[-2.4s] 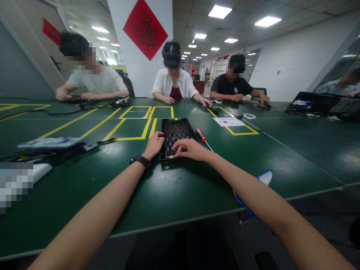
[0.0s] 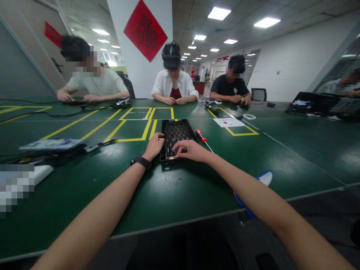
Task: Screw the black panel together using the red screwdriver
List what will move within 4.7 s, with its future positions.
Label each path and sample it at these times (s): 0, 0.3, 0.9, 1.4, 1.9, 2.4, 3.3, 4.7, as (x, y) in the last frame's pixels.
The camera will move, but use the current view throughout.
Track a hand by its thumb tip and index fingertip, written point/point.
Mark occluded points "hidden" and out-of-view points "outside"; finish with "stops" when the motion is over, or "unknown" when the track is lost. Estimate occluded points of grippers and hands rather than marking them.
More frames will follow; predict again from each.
red and black screwdriver: (203, 140) (203, 140) (203, 140) (203, 140) (203, 140) (203, 140) (200, 133) (197, 129)
right hand: (178, 157)/(174, 152) (178, 156)/(174, 152) (177, 157)/(174, 153) (177, 157)/(177, 156) (177, 157)/(176, 156) (177, 157)/(176, 156) (201, 136)/(201, 134) (190, 131)/(191, 132)

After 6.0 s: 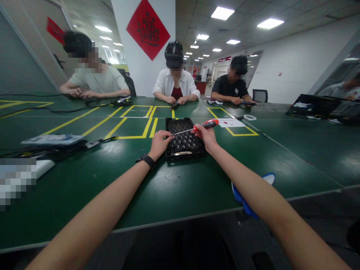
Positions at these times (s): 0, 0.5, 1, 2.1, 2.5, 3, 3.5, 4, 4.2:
red and black screwdriver: (196, 129) (196, 129) (195, 126) (195, 128) (194, 128) (198, 127) (198, 125) (188, 118) (184, 117)
left hand: (173, 137)/(173, 137) (173, 137)/(173, 137) (173, 138)/(173, 138) (171, 133)/(178, 145) (172, 134)/(179, 145) (169, 134)/(175, 142) (172, 138)/(174, 135) (181, 141)/(177, 140) (179, 138)/(177, 139)
right hand: (197, 125)/(195, 128) (197, 125)/(195, 128) (190, 126)/(191, 125) (192, 126)/(192, 130) (191, 127)/(190, 130) (197, 123)/(196, 128) (197, 122)/(194, 124) (185, 116)/(182, 118) (183, 117)/(180, 120)

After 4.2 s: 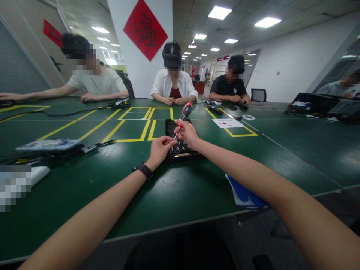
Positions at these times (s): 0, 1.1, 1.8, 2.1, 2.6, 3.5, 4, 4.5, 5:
red and black screwdriver: (182, 120) (186, 123) stops
left hand: (177, 142)/(175, 142) (180, 146)/(178, 145) (179, 148)/(180, 146) (179, 149)/(178, 148) (181, 150)/(178, 149) (179, 148)/(179, 147) (178, 147)/(179, 148) (178, 147)/(179, 147) (181, 148)/(178, 147)
right hand: (180, 120)/(178, 123) (184, 126)/(181, 125) (188, 129)/(183, 126) stops

